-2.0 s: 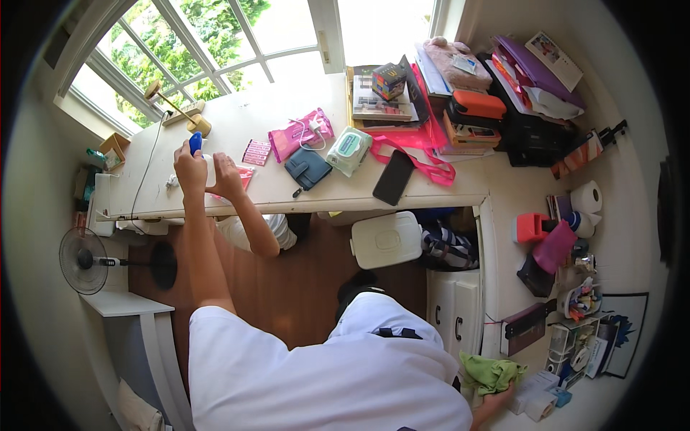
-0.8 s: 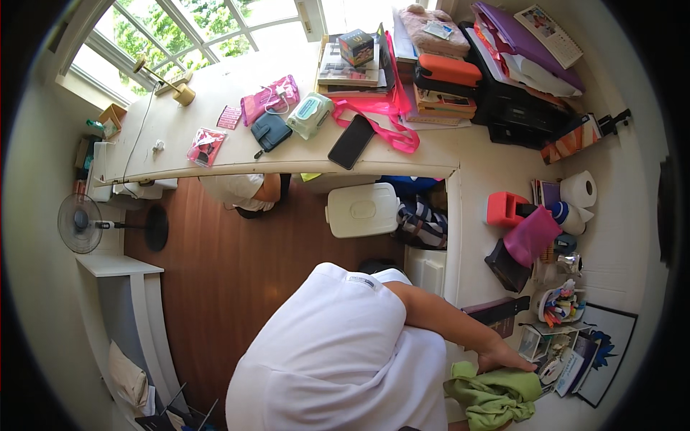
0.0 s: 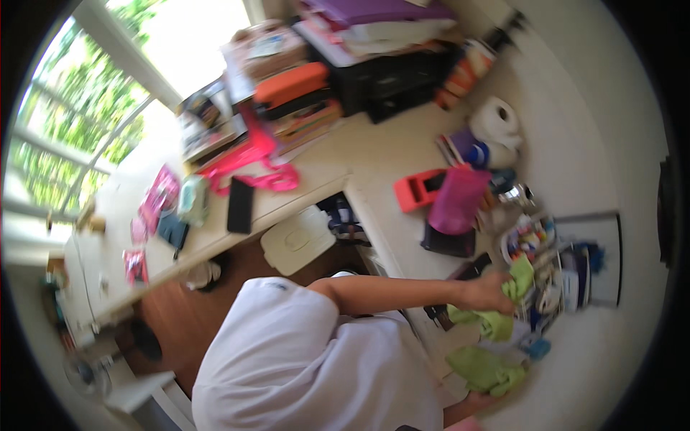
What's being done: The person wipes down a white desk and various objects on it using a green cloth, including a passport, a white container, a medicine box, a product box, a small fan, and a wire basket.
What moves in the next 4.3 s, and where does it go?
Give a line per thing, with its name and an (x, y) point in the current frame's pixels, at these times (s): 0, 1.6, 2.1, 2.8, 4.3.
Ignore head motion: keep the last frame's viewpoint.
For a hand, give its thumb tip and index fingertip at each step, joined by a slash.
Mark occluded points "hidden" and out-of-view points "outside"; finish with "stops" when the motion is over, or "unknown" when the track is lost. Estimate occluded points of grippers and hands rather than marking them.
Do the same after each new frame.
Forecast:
green cloth: (485, 371) (488, 332) (486, 292) (471, 319) (485, 297)
green cloth: (498, 307) (468, 288) (473, 314) (456, 307) (454, 304)
left hand: (511, 309)/(509, 281) (475, 261)/(484, 275) (478, 309)/(478, 299) (464, 300)/(460, 292) (463, 296)/(459, 291)
right hand: (506, 366)/(504, 354) (500, 335)/(503, 328) (481, 294)/(492, 288) (464, 320)/(475, 315) (482, 292)/(489, 285)

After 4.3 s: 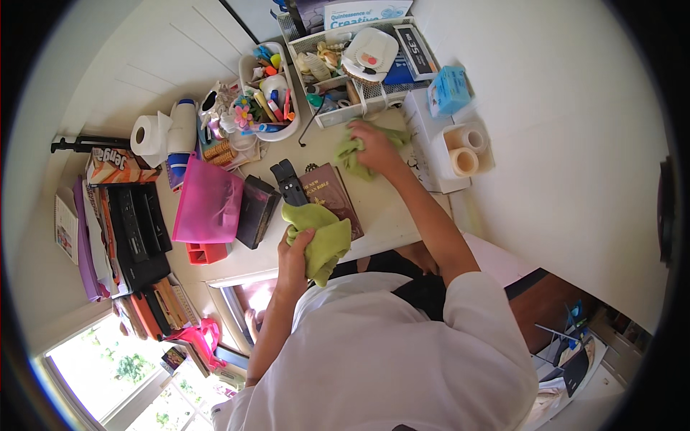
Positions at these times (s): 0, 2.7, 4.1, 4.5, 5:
green cloth: (320, 238) (365, 288) (392, 306) stops
left hand: (309, 231)/(312, 222) (347, 279)/(355, 270) (372, 301)/(381, 291) (377, 301)/(386, 293) (369, 297)/(382, 290)
right hand: (355, 154)/(348, 142) (366, 155)/(383, 124) (373, 163)/(381, 132) stops

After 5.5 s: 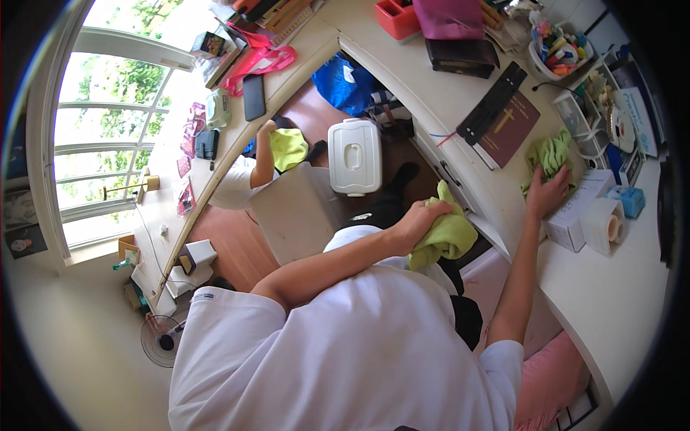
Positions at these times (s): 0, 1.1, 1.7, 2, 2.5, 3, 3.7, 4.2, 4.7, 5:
green cloth: (549, 157) (548, 158) (483, 224) (541, 165) (504, 233) (517, 198) stops
green cloth: (443, 234) (448, 237) (402, 180) (393, 168) (379, 170) (404, 87) (360, 164) (443, 147) (369, 69) (430, 153)
left hand: (451, 205)/(455, 216) (462, 214)/(464, 214) (400, 151)/(409, 159) (390, 140)/(400, 150) (375, 142)/(386, 148) (409, 96)/(398, 81) (343, 142)/(353, 142) (450, 171)/(448, 155) (369, 83)/(364, 72) (411, 159)/(419, 148)
right hand: (541, 164)/(566, 162) (540, 165)/(566, 163) (487, 232)/(497, 212) (532, 172)/(547, 152) (510, 239)/(514, 223) (505, 210)/(525, 203) stops

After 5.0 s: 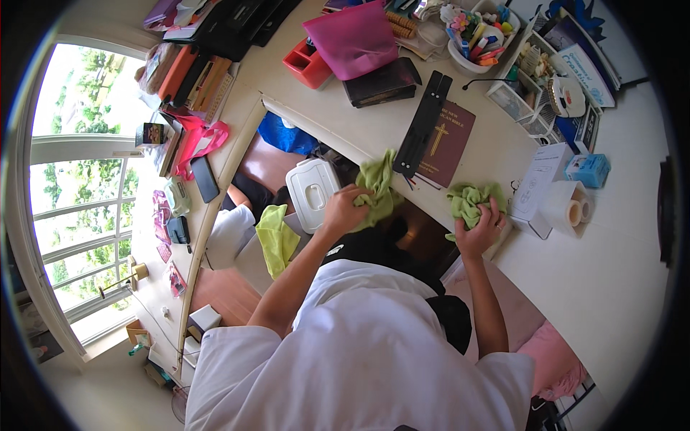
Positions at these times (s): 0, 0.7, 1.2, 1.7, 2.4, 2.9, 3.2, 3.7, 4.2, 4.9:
green cloth: (472, 204) (473, 205) (476, 159) (476, 220) (492, 207) (479, 190) (497, 237) (602, 214) (594, 248) (608, 230)
green cloth: (376, 189) (369, 141) (379, 145) (376, 147) (405, 144) stops
white container with rolls: (567, 207) (567, 207) (567, 207) (567, 207) (567, 207) (563, 199) (570, 186) (572, 182) (578, 159) (581, 151)
left hand: (360, 201)/(364, 188) (387, 165)/(386, 150) (414, 156)/(400, 130) (410, 160)/(403, 123) (437, 155)/(444, 101) (545, 217)/(564, 169) (550, 210)/(575, 165) (540, 209)/(575, 139) (538, 200)/(566, 115) (538, 194)/(567, 107)
right hand: (465, 217)/(481, 207) (463, 221)/(481, 209) (477, 179)/(484, 155) (476, 233)/(478, 211) (509, 236)/(528, 230) (458, 207)/(479, 187) (495, 243)/(502, 227) (590, 222)/(591, 190) (586, 213)/(592, 208) (608, 195)/(613, 180)

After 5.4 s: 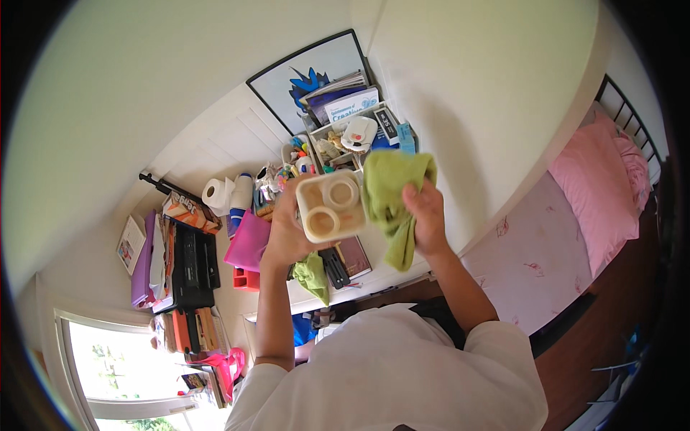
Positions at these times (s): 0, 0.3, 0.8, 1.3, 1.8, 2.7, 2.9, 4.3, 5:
green cloth: (395, 197) (360, 181) (391, 219) (371, 202) (337, 259) (369, 214) (374, 217) (343, 229) (406, 250)
white container with rolls: (331, 206) (347, 231) (305, 170) (309, 183) (286, 187) (307, 192) (307, 184) (278, 243) (265, 301)
left hand: (343, 236)/(318, 179) (339, 273)/(335, 206) (321, 182)/(296, 162) (321, 186)/(296, 169) (309, 193)/(268, 177) (321, 220)/(302, 176) (326, 203)/(298, 171) (292, 257)/(262, 239) (279, 295)/(258, 308)
right hand: (399, 192)/(380, 179) (375, 179)/(348, 181) (366, 228)/(362, 206) (366, 163)/(338, 162) (334, 208)/(314, 212) (344, 234)/(336, 216) (330, 252)/(326, 228) (362, 217)/(356, 219) (422, 280)/(413, 275)

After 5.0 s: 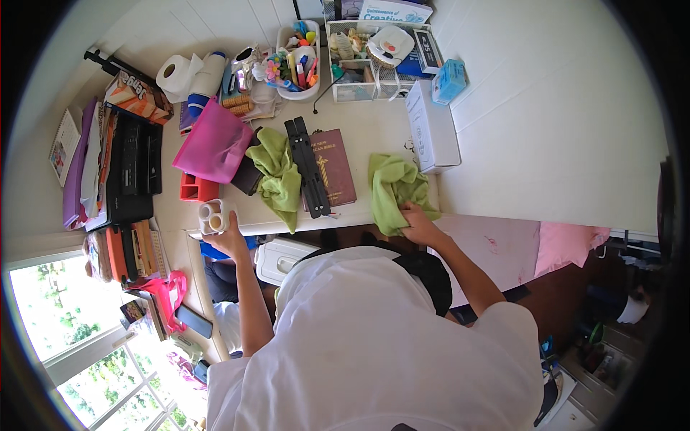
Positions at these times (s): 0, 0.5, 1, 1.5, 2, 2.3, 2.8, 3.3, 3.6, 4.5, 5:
green cloth: (397, 191) (462, 247) (396, 199) (439, 257) (417, 246) (425, 268) (435, 280) (448, 283) (449, 283) (451, 282) (468, 258)
left hand: (232, 213)/(205, 226) (247, 234)/(215, 236) (361, 135)/(363, 124) (413, 143)/(392, 121) (416, 163)/(404, 160) (407, 230)/(406, 230) (370, 227)/(372, 226) (360, 249)/(358, 239) (359, 310)/(358, 310) (352, 302)/(369, 310) (445, 139)/(415, 108)
right hand: (401, 226)/(392, 217) (488, 257)/(476, 241) (381, 212)/(382, 206) (430, 228)/(431, 225) (421, 257)/(422, 248) (431, 273)/(429, 266) (451, 293)/(449, 285) (462, 298)/(459, 292) unknown

